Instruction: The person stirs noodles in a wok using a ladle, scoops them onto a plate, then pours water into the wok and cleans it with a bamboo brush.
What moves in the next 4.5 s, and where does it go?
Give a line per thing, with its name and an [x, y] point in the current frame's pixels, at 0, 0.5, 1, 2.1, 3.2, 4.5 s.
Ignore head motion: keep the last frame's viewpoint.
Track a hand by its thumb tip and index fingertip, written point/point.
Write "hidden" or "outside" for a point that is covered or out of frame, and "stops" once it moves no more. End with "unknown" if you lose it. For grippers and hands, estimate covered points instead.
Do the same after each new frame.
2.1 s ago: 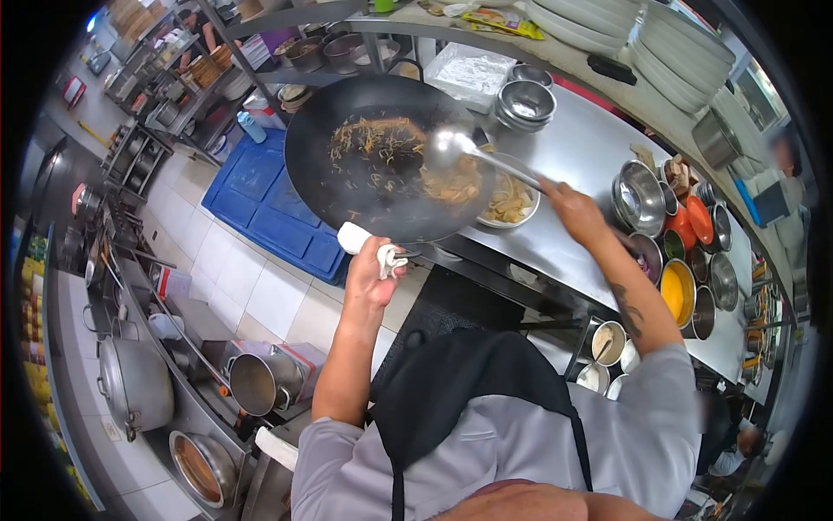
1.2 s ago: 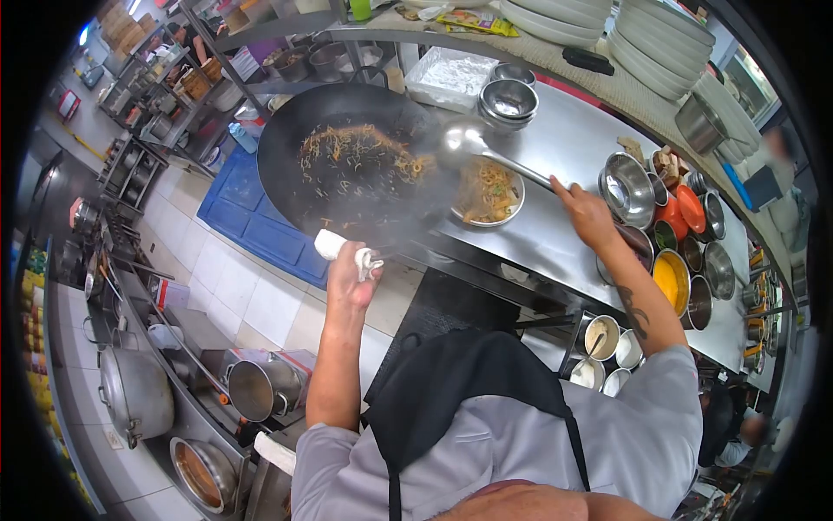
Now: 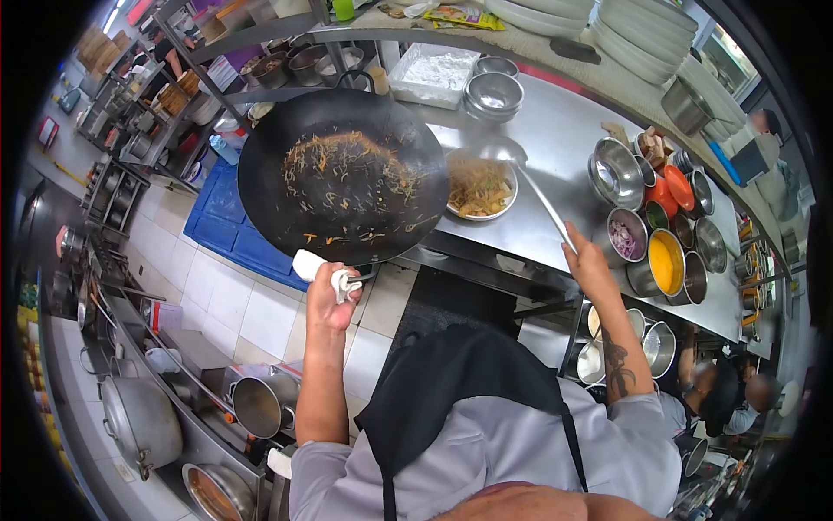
black wok: [342, 176] [335, 173] [307, 187] [287, 471] [290, 477] [302, 502]
long steel ladle with wooden handle: [541, 199] [548, 184] [529, 218] [340, 267] [239, 452] [260, 463]
small white cloth: [327, 275] [300, 276] [275, 297] [371, 477] [326, 446] [334, 468]
left hand: [337, 262]/[339, 264] [308, 264]/[312, 263] [282, 284]/[285, 283] [376, 500]/[376, 496] [317, 448]/[317, 446] [322, 469]/[322, 466]
right hand: [567, 247]/[569, 223] [563, 248]/[570, 224] [534, 266]/[538, 249] [366, 275]/[354, 283] [244, 390]/[235, 401] [264, 404]/[253, 414]

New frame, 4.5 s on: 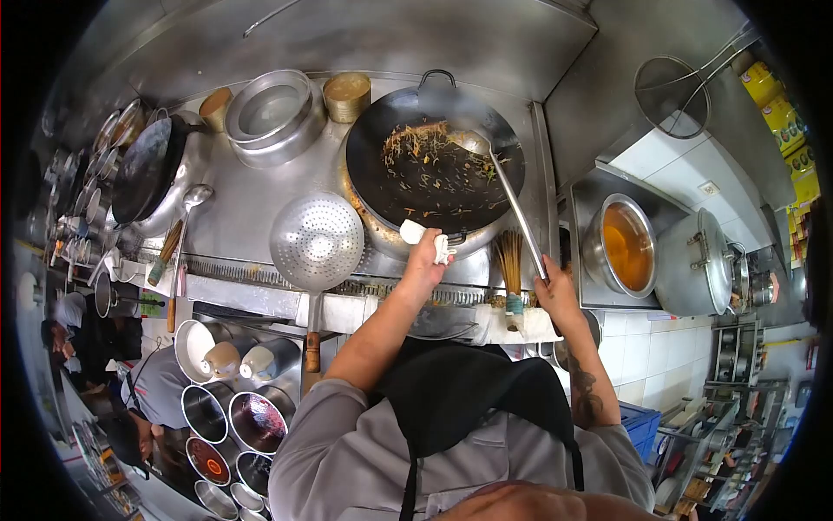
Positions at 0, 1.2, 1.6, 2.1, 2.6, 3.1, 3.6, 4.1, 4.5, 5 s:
long steel ladle with wooden handle: [510, 198] [371, 91] [334, 98] [317, 59] [262, 128] [328, 108] [470, 156] [463, 81] [303, 88] [263, 123]
small white cloth: [426, 240] [364, 307] [366, 302] [360, 310] stops
left hand: [438, 230]/[439, 233] [365, 319]/[344, 299] [363, 318]/[348, 293] [377, 338]/[373, 324] [369, 344]/[386, 351] [416, 303]/[411, 296] [462, 248]/[457, 249] [452, 256]/[451, 251] [350, 334]/[349, 329] [315, 344]/[313, 339]
right hand: [539, 279]/[545, 256] [388, 126]/[389, 128] [334, 102]/[337, 100] [334, 88]/[341, 88] [275, 128]/[272, 132] [364, 110]/[342, 119] [489, 201]/[487, 198] [486, 157]/[482, 143] [320, 115]/[322, 118] [280, 109]/[276, 113]

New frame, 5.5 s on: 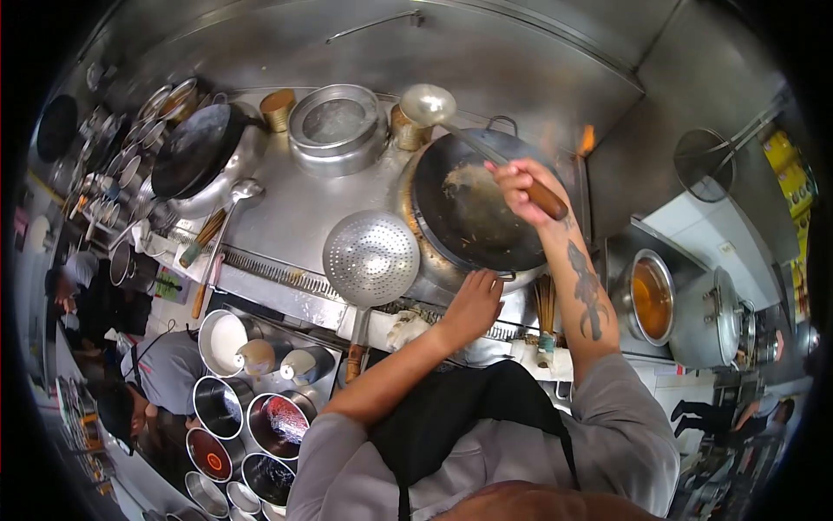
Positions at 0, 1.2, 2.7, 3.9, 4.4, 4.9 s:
long steel ladle with wooden handle: [479, 145] [381, 109] [568, 222] [462, 234] [453, 240] [439, 234]
bamboo wok brush with teal band: [545, 319] [545, 319] [545, 319] [562, 327] [535, 219] [502, 207]
left hand: [500, 299]/[498, 287] [404, 342]/[404, 336] [498, 337]/[500, 332] [416, 275]/[415, 258] [403, 259]/[399, 245] [402, 252]/[392, 250]
right hand: [516, 164]/[491, 165] [389, 136]/[392, 140] [559, 257]/[557, 258] [568, 331]/[557, 334] [554, 260]/[556, 245] [527, 228]/[526, 224]

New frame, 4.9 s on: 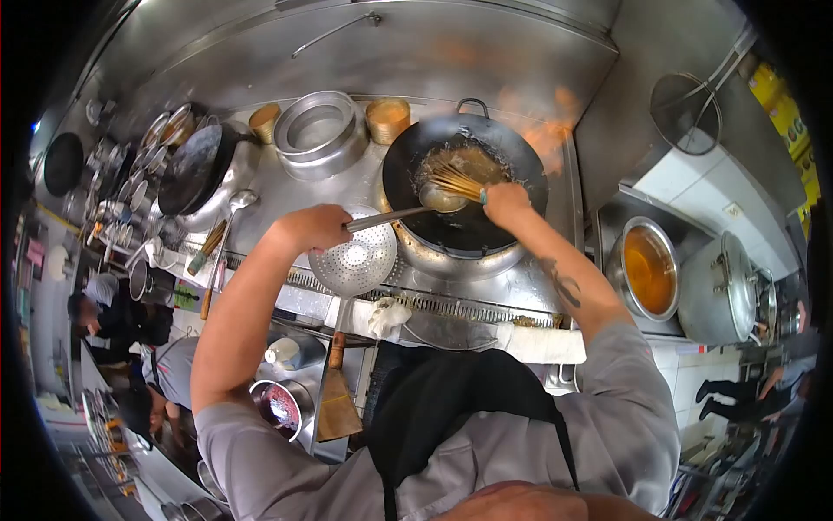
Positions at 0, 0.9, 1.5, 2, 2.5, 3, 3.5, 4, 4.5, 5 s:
long steel ladle with wooden handle: [384, 218] [381, 222] [388, 215] [384, 206] [400, 196] [392, 197] [408, 196] [408, 231] [412, 233] [414, 239]
bamboo wok brush with teal band: [463, 186] [462, 194] [466, 196] [476, 197] [461, 193] [468, 199] [475, 197] [478, 170] [487, 163] [482, 186]
left hand: [347, 238]/[343, 237] [343, 245]/[343, 243] [334, 243]/[342, 229] [331, 225]/[339, 212] [345, 185]/[341, 186] [342, 194]/[339, 193] [349, 192]/[346, 193] [349, 276]/[336, 278] [352, 271]/[341, 264] [350, 280]/[338, 275]
right hand: [491, 204]/[491, 200] [486, 212]/[486, 200] [483, 215]/[489, 212] [490, 212]/[500, 211] [494, 208]/[497, 206] [493, 217]/[498, 211] [495, 214]/[498, 211] [505, 187]/[507, 183] [515, 193]/[516, 188] [504, 202]/[506, 198]

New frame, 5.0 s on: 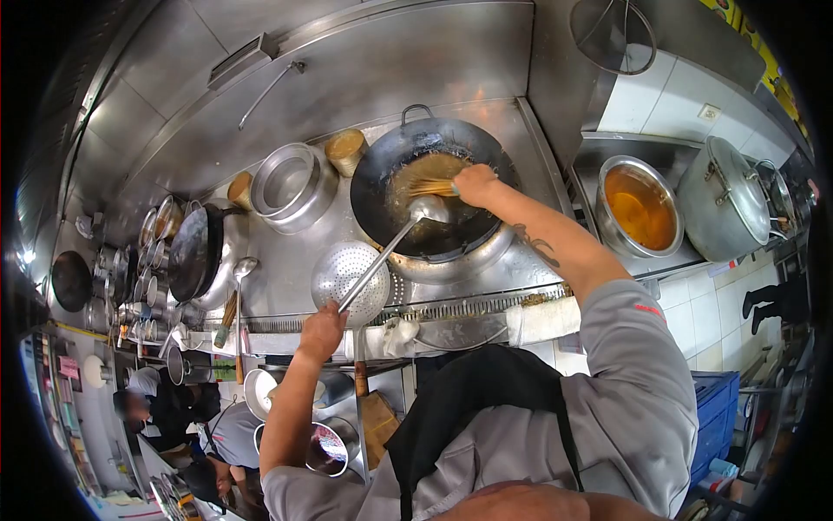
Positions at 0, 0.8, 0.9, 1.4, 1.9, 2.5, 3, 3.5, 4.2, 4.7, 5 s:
long steel ladle with wooden handle: [379, 262] [378, 253] [378, 255] [364, 232] [372, 254] [416, 208] [532, 255] [561, 275] stops
bamboo wok brush with teal band: [437, 188] [421, 176] [441, 184] [455, 178] [446, 190] [553, 128] [599, 180] [579, 177] [404, 218] [392, 172] [416, 232]
left hand: [345, 313]/[334, 312] [349, 301]/[335, 299] [349, 303]/[335, 302] [340, 269]/[326, 270] [338, 307]/[328, 302] [407, 311]/[399, 289] [530, 298]/[524, 281] [539, 283]/[539, 269] [461, 254]/[457, 257] [421, 284]/[413, 271] [367, 352]/[349, 340]
right hand: [466, 194]/[468, 189] [463, 188]/[460, 175] [466, 195]/[464, 181] [486, 201]/[487, 185] [474, 193]/[472, 188] [576, 170]/[586, 150] [613, 219]/[609, 211] [598, 233]/[606, 210] [431, 217]/[434, 206] [409, 189]/[415, 182] [434, 229]/[436, 220]

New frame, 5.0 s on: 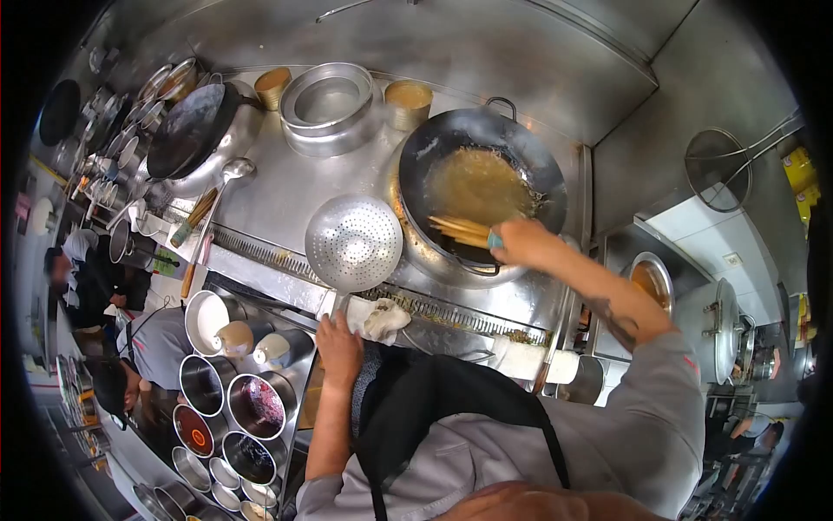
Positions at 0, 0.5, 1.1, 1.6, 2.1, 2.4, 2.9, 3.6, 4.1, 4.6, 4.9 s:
bamboo wok brush with teal band: [469, 233] [469, 163] [456, 229] [530, 217] [447, 187] [498, 255] [558, 217] [471, 232] [536, 194] [483, 149] [473, 225]
left hand: [355, 331]/[340, 310] [339, 334]/[333, 325] [363, 332]/[349, 312] [495, 282]/[495, 278] [491, 303]/[498, 287] [507, 321]/[515, 305] [454, 347]/[457, 334] [410, 372]/[412, 365] [396, 370]/[399, 372] [437, 358]/[434, 354] [497, 285]/[498, 277]
right hand: [489, 241]/[493, 232] [483, 194]/[488, 191] [480, 251]/[484, 245] [549, 233]/[556, 227] [465, 212]/[471, 208] [523, 274]/[525, 268] [581, 243]/[583, 231] [496, 251]/[500, 245] [552, 215]/[556, 209] [502, 174]/[508, 171] [497, 241]/[501, 234]

